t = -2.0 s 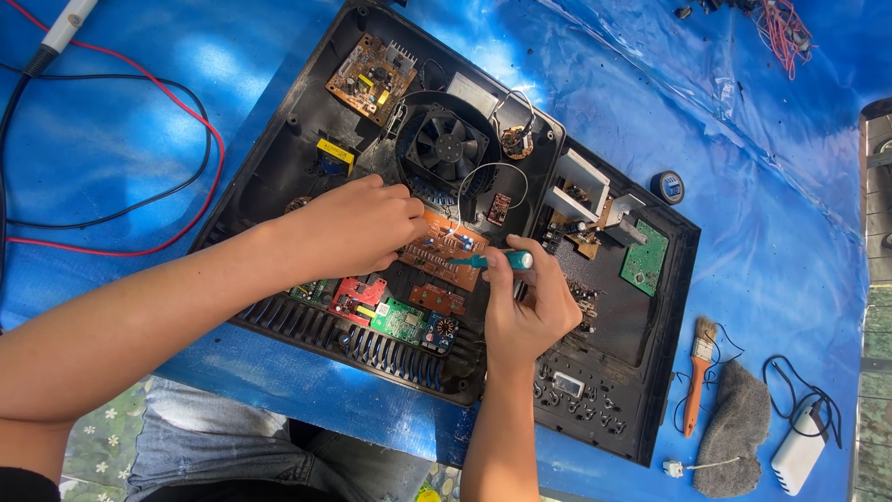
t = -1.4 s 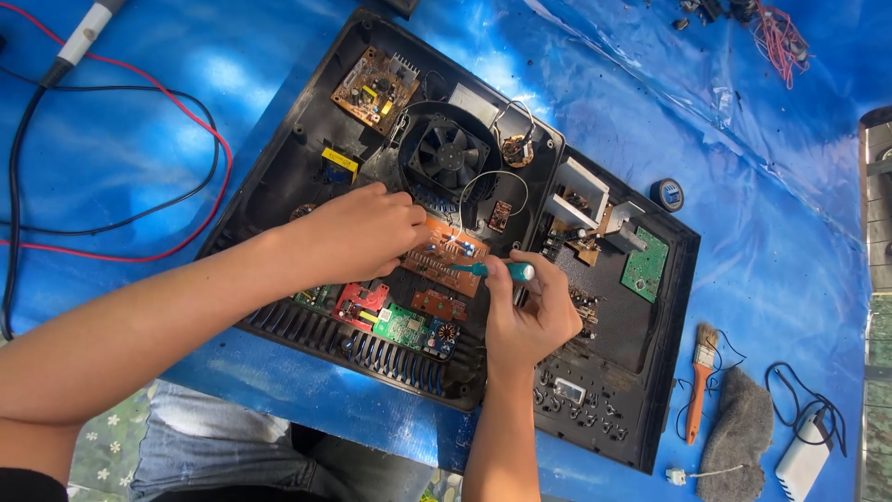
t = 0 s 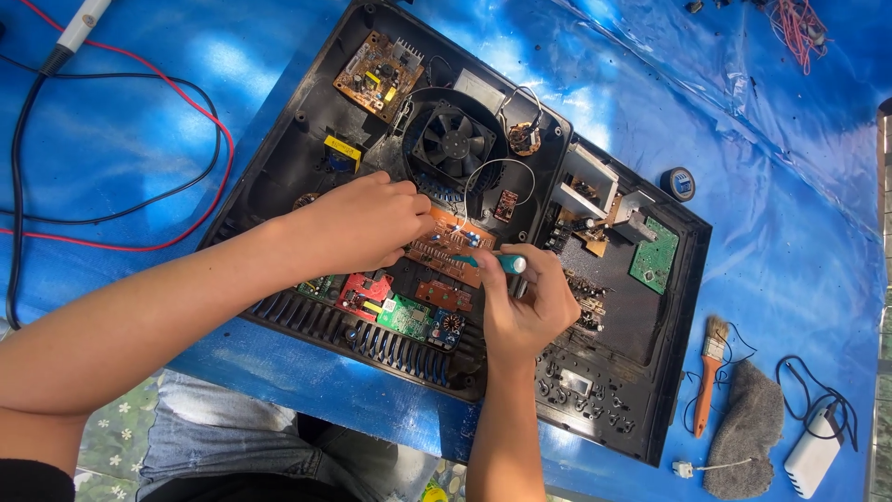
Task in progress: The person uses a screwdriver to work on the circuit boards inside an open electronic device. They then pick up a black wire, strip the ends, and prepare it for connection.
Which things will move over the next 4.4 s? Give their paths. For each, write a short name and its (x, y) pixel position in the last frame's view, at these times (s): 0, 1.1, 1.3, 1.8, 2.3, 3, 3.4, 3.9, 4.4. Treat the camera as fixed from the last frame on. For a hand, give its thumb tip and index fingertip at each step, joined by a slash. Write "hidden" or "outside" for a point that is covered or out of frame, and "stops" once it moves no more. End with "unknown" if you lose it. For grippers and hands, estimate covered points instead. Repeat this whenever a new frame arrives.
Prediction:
teal-handled screwdriver: (482, 261) (508, 248) (507, 250) (614, 347) (579, 344) (774, 402) (773, 370) (776, 388) (759, 401)
left hand: (396, 253)/(414, 229) (397, 252)/(420, 229) (398, 253)/(419, 231) (397, 253)/(427, 233) (393, 252)/(454, 224) (422, 250)/(453, 215) (415, 248)/(441, 213) (405, 249)/(436, 211) (400, 245)/(424, 215)
right hand: (483, 250)/(506, 246) (524, 249)/(534, 229) (520, 244)/(529, 226) (704, 356)/(667, 317) (627, 326)/(595, 302) (752, 382)/(745, 393) (753, 352)/(744, 364) (732, 378)/(746, 369) (729, 403)/(727, 404)

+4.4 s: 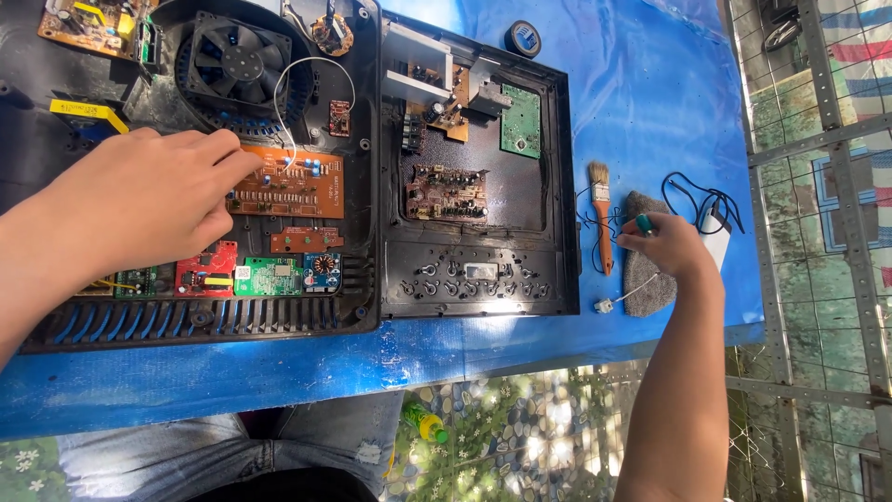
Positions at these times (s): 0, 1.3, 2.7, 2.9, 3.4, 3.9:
teal-handled screwdriver: (644, 224) (380, 338) (501, 223) (521, 215) (508, 199) (451, 254)
short thin black wire: (610, 227) (310, 358) (194, 407) (195, 405) (186, 375) (220, 404)
left hand: (224, 207)/(240, 164) (289, 376)/(296, 362) (203, 387)/(216, 354) (202, 385)/(211, 353) (193, 391)/(177, 381) (170, 381)/(177, 372)
right hand: (622, 237)/(622, 238) (339, 336)/(336, 318) (498, 230)/(496, 211) (522, 223)/(531, 215) (509, 205)/(530, 194) (224, 346)/(240, 388)

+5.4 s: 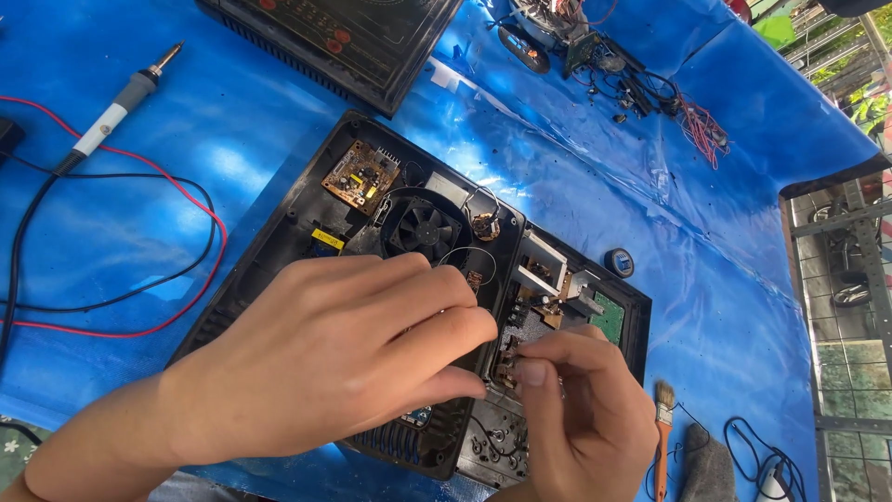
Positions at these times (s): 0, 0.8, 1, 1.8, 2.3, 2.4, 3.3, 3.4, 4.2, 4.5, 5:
short thin black wire: (488, 438) (483, 409) (481, 413) (478, 447) (487, 371) (487, 373) (488, 443) stops
left hand: (481, 385)/(455, 340) (486, 335)/(426, 372) (486, 344)/(430, 376) (467, 317)/(425, 359) (480, 357)/(441, 367) (474, 366)/(454, 380) (470, 318)/(454, 350) (469, 320)/(441, 356) (476, 332)/(489, 343) (479, 330)/(489, 344) (477, 338)/(488, 344)
right hand: (536, 356)/(530, 346) (498, 364)/(504, 366) (499, 368)/(515, 364) (496, 365)/(499, 361) (489, 365)/(491, 366) (489, 366)/(492, 366) (503, 356)/(511, 351) (501, 357)/(509, 349) (510, 352)/(518, 351) (506, 358)/(514, 352) (508, 359)/(518, 352)

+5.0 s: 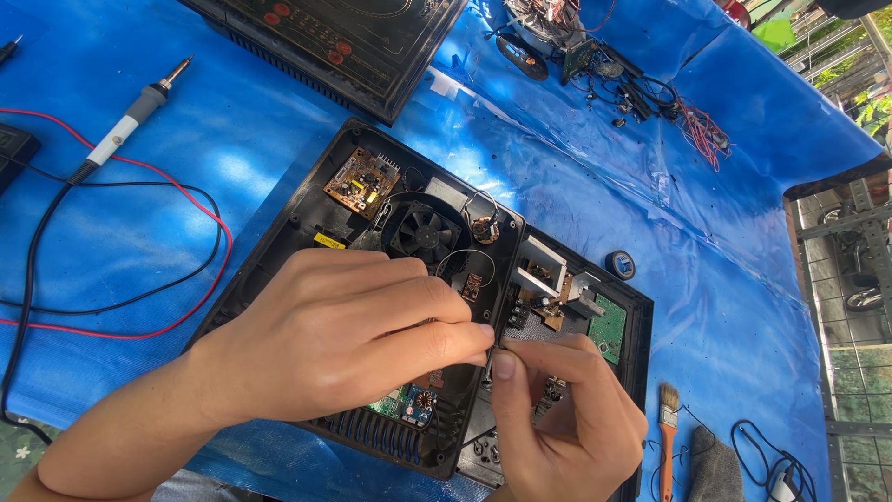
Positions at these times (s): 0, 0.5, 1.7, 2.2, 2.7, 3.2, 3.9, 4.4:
short thin black wire: (482, 434) (482, 435) (480, 423) (487, 430) (486, 429) (485, 428) (487, 425) (498, 419)
left hand: (466, 330)/(477, 337) (465, 326)/(482, 335) (473, 327)/(437, 347) (496, 366)/(479, 321) (488, 339)/(474, 326) (468, 316)/(471, 333) (495, 345)/(473, 323) (478, 400)/(491, 263)
right hand: (500, 355)/(510, 347) (496, 358)/(508, 346) (491, 352)/(501, 337) (506, 353)/(512, 355) (492, 355)/(497, 350) (501, 354)/(512, 353) (504, 351)/(519, 355) (531, 336)/(535, 342)

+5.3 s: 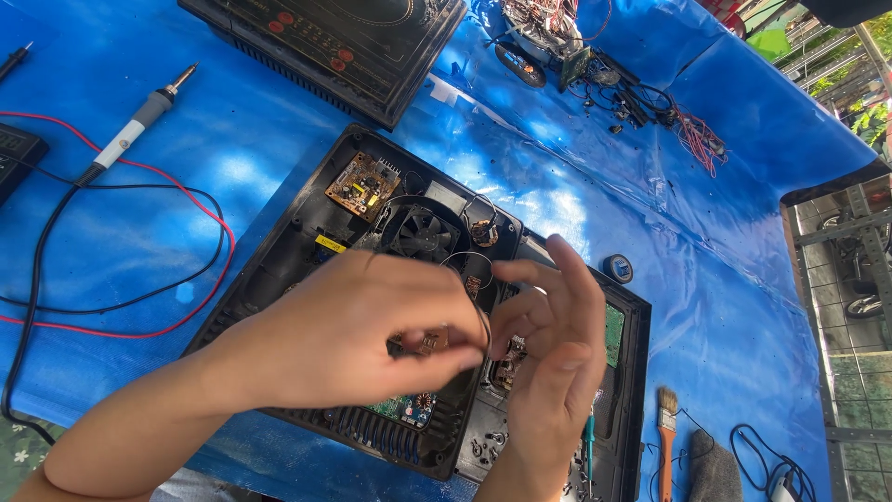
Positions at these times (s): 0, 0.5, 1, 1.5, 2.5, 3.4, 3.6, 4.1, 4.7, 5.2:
short thin black wire: (481, 318) (436, 260) (442, 279) (427, 268) (414, 295) (414, 338) (423, 327) (438, 309) (430, 295) (431, 306)
left hand: (475, 362)/(482, 360) (476, 321)/(479, 312) (488, 337)/(487, 333) (477, 321)/(477, 317) (474, 354)/(477, 341) (474, 390)/(487, 378) (486, 380)/(494, 371) (491, 366)/(489, 354) (484, 344)/(484, 336) (489, 363)/(485, 348)
right hand: (578, 347)/(554, 245) (484, 345)/(469, 331) (492, 357)/(481, 345) (485, 355)/(482, 345) (491, 369)/(478, 349) (493, 373)/(483, 375) (492, 371)/(487, 376) (492, 374)/(491, 376) (492, 382)/(475, 375) (487, 374)/(482, 375)

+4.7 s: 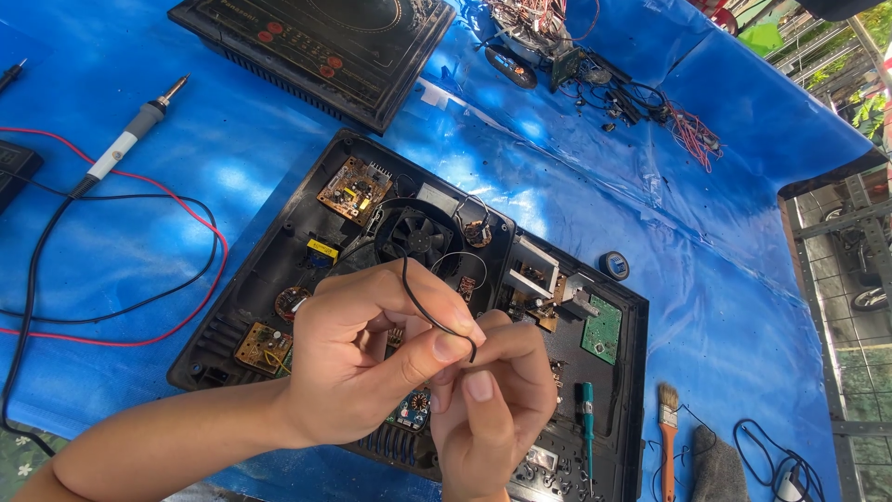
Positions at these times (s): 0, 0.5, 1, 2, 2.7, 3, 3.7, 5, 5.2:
short thin black wire: (410, 290) (413, 301) (392, 301) (556, 388) (567, 409) (509, 421) (489, 414) (494, 374) (528, 381)
left hand: (463, 336)/(465, 329) (469, 355)/(465, 341) (452, 350)/(451, 333) (461, 324)/(475, 308) (462, 322)/(459, 329) (463, 316)/(443, 325) (442, 314)/(433, 339) (441, 331)/(429, 343) (440, 334)/(430, 342)
right hand: (475, 375)/(460, 369) (470, 367)/(467, 370) (473, 368)/(465, 372) (521, 313)/(500, 298) (529, 332)/(516, 320) (484, 325)/(480, 322) (470, 340)/(475, 337) (468, 343)/(472, 338) (472, 350)/(477, 341)

